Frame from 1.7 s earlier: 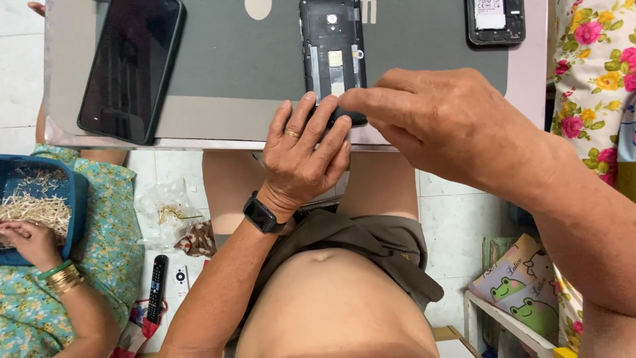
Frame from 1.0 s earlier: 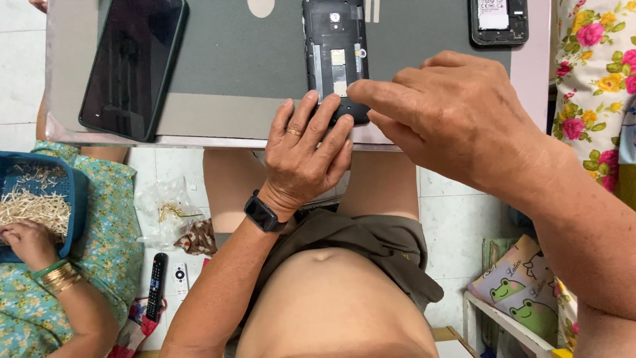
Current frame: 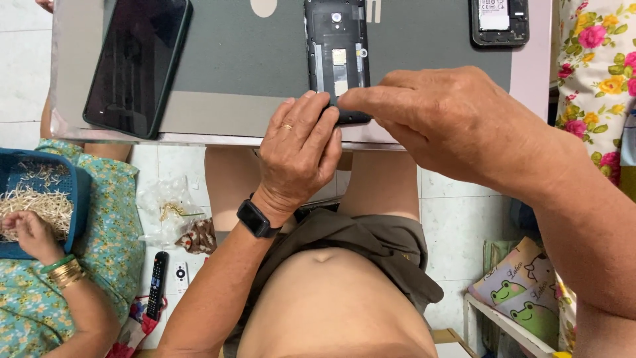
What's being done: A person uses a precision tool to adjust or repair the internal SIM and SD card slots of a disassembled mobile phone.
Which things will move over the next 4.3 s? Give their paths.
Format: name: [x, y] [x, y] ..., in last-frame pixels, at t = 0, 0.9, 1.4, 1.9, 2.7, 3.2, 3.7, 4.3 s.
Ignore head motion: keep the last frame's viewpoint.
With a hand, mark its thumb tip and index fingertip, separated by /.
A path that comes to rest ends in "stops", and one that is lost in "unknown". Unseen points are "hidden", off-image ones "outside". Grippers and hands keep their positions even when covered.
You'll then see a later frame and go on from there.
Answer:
gold precision screwdriver: hidden hidden [394, 104] [375, 113] [428, 99] [455, 91] [422, 99] [400, 102]
left hand: [336, 126]/[336, 109] [336, 132]/[335, 113] [335, 132]/[335, 114] [336, 132]/[335, 114] [336, 128]/[332, 112] [331, 121]/[320, 102] [324, 119]/[319, 106] [325, 119]/[323, 108]
right hand: [384, 107]/[349, 102] [369, 98]/[354, 89] [359, 127]/[391, 71] [393, 90]/[359, 79] [379, 98]/[365, 79] [477, 70]/[487, 44] [438, 75]/[447, 43] [415, 80]/[409, 51]

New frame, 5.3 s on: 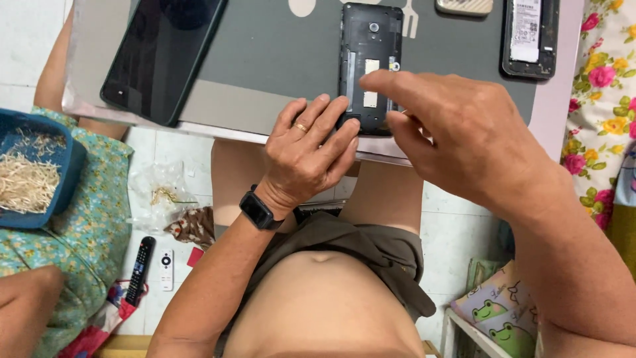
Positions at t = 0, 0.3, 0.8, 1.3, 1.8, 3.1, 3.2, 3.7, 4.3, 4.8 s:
gold precision screwdriver: [421, 126] [399, 120] [410, 117] hidden hidden hidden hidden [392, 126] [393, 122] hidden
right hand: [407, 108]/[372, 87] [403, 121]/[364, 96] [412, 111]/[384, 99] [412, 125]/[399, 123] [391, 108]/[380, 111] [387, 116]/[360, 108] [388, 121]/[358, 107] [401, 121]/[359, 98] [381, 123]/[361, 89] [375, 110]/[371, 99]

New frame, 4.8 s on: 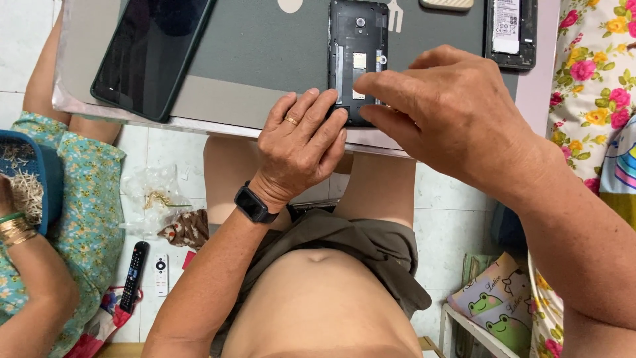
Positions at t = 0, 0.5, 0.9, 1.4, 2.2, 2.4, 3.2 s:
right hand: [365, 98]/[361, 88] [370, 98]/[342, 90] [374, 102]/[347, 90] [375, 97]/[343, 91] [379, 107]/[349, 89] [383, 102]/[348, 92] [371, 97]/[355, 88]

